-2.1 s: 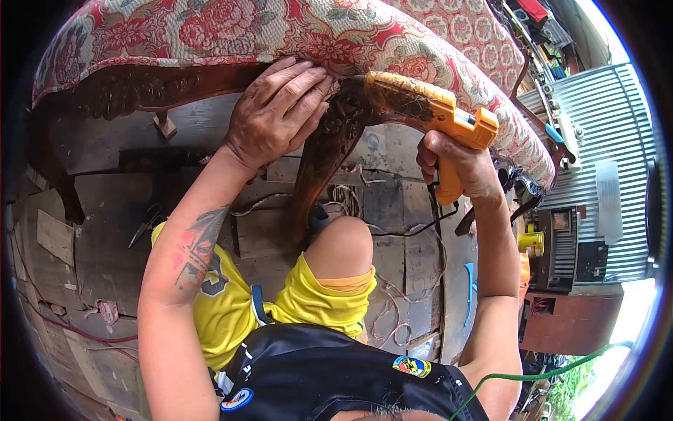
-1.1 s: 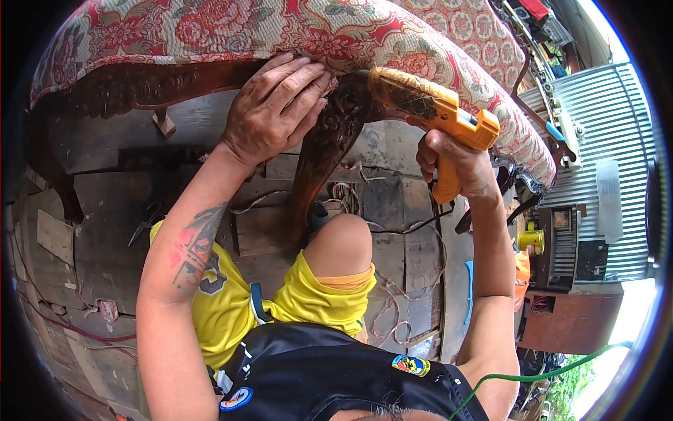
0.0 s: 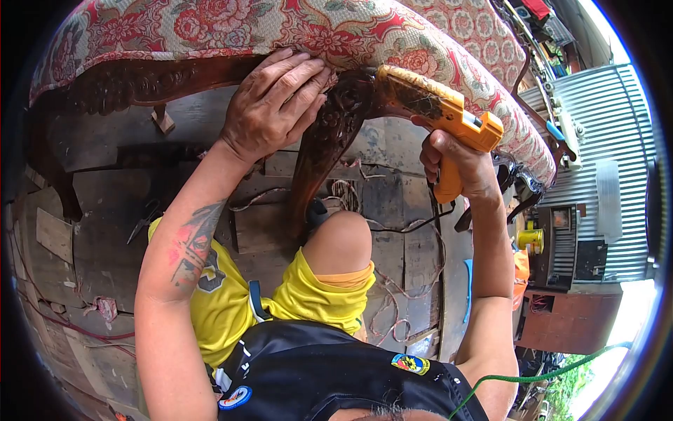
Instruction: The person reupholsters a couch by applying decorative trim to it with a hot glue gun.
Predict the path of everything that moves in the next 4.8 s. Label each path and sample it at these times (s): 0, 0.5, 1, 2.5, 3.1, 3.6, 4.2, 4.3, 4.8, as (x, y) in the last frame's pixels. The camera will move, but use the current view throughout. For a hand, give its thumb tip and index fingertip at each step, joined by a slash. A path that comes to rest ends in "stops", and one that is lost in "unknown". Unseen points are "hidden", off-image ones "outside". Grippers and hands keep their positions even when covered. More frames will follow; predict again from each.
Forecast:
orange hot glue gun: (448, 109) (452, 113) (456, 120) (381, 330) (367, 339) stops
red patterned fabric trim strip: hidden hidden hidden hidden (296, 172) (297, 145) (303, 157) (314, 157) (334, 158)
right hand: (428, 132)/(414, 120) (429, 135)/(416, 123) (427, 138)/(416, 124) (370, 335)/(393, 331) (409, 201)/(412, 184) (329, 96)/(331, 105) (334, 99)/(345, 101) (343, 99)/(351, 90) (358, 91)/(358, 81)

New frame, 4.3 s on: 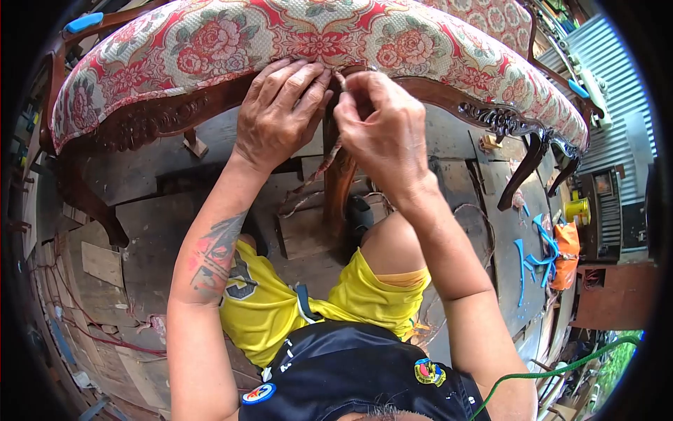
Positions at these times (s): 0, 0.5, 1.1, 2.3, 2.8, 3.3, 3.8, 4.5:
red patterned fabric trim strip: (331, 155) (351, 152) (354, 150) (364, 151) (365, 150) (367, 148) stops
left hand: (324, 94)/(328, 73) (322, 80)/(327, 69) (331, 82)/(330, 72) (325, 85)/(341, 72) (324, 86)/(341, 74) (324, 85)/(342, 74) (321, 86)/(344, 69) (320, 91)/(343, 68)
right hand: (345, 95)/(352, 85) (358, 84)/(356, 75) (361, 88)/(357, 78) (371, 73)/(359, 55) (370, 74)/(352, 56) (371, 78)/(352, 57) (375, 83)/(356, 59) (377, 82)/(354, 58)

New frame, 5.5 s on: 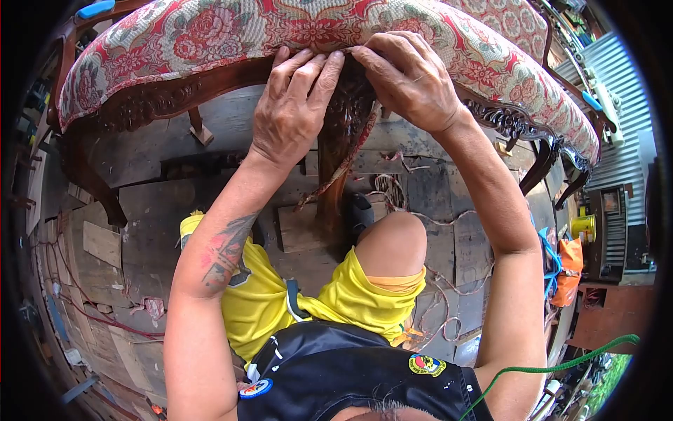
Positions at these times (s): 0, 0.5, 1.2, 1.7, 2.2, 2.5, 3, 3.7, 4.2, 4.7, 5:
right hand: (375, 75)/(356, 49) (376, 76)/(355, 51) (372, 79)/(356, 50) (372, 79)/(355, 49) (369, 74)/(356, 50) (367, 75)/(356, 50) (367, 75)/(357, 48) (366, 76)/(357, 49) (365, 72)/(358, 49) (369, 62)/(366, 46) (380, 59)/(380, 48)

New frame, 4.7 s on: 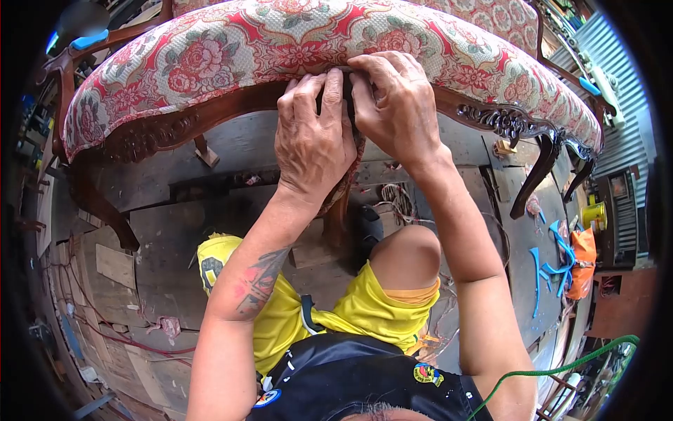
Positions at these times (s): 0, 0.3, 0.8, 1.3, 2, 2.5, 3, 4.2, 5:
left hand: (339, 103)/(340, 69) (343, 101)/(339, 68) (342, 107)/(336, 69) (328, 113)/(330, 85) (323, 118)/(329, 99) (325, 117)/(330, 98) (321, 116)/(327, 98) (304, 117)/(313, 103) (317, 117)/(325, 98)
right hand: (357, 80)/(353, 64) (367, 76)/(366, 65) (357, 89)/(348, 71) (356, 92)/(345, 68) (337, 75)/(343, 71) (337, 75)/(340, 71) unknown

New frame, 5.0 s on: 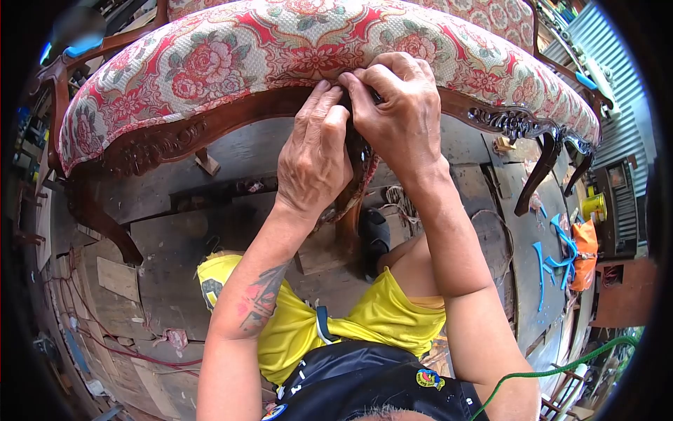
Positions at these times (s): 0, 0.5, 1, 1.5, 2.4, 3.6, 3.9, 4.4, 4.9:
left hand: (333, 124)/(343, 105) (336, 124)/(344, 101) (337, 134)/(341, 111) (333, 133)/(341, 112) (338, 133)/(342, 107) (340, 133)/(342, 108) (324, 131)/(330, 116) (304, 117)/(323, 89) (320, 122)/(330, 89)
right hand: (351, 79)/(360, 80) (351, 80)/(359, 80) (349, 80)/(357, 79) (350, 80)/(360, 80) (348, 83)/(354, 81) (345, 83)/(342, 72) (344, 81)/(344, 77) (343, 81)/(345, 77) (344, 83)/(348, 81)

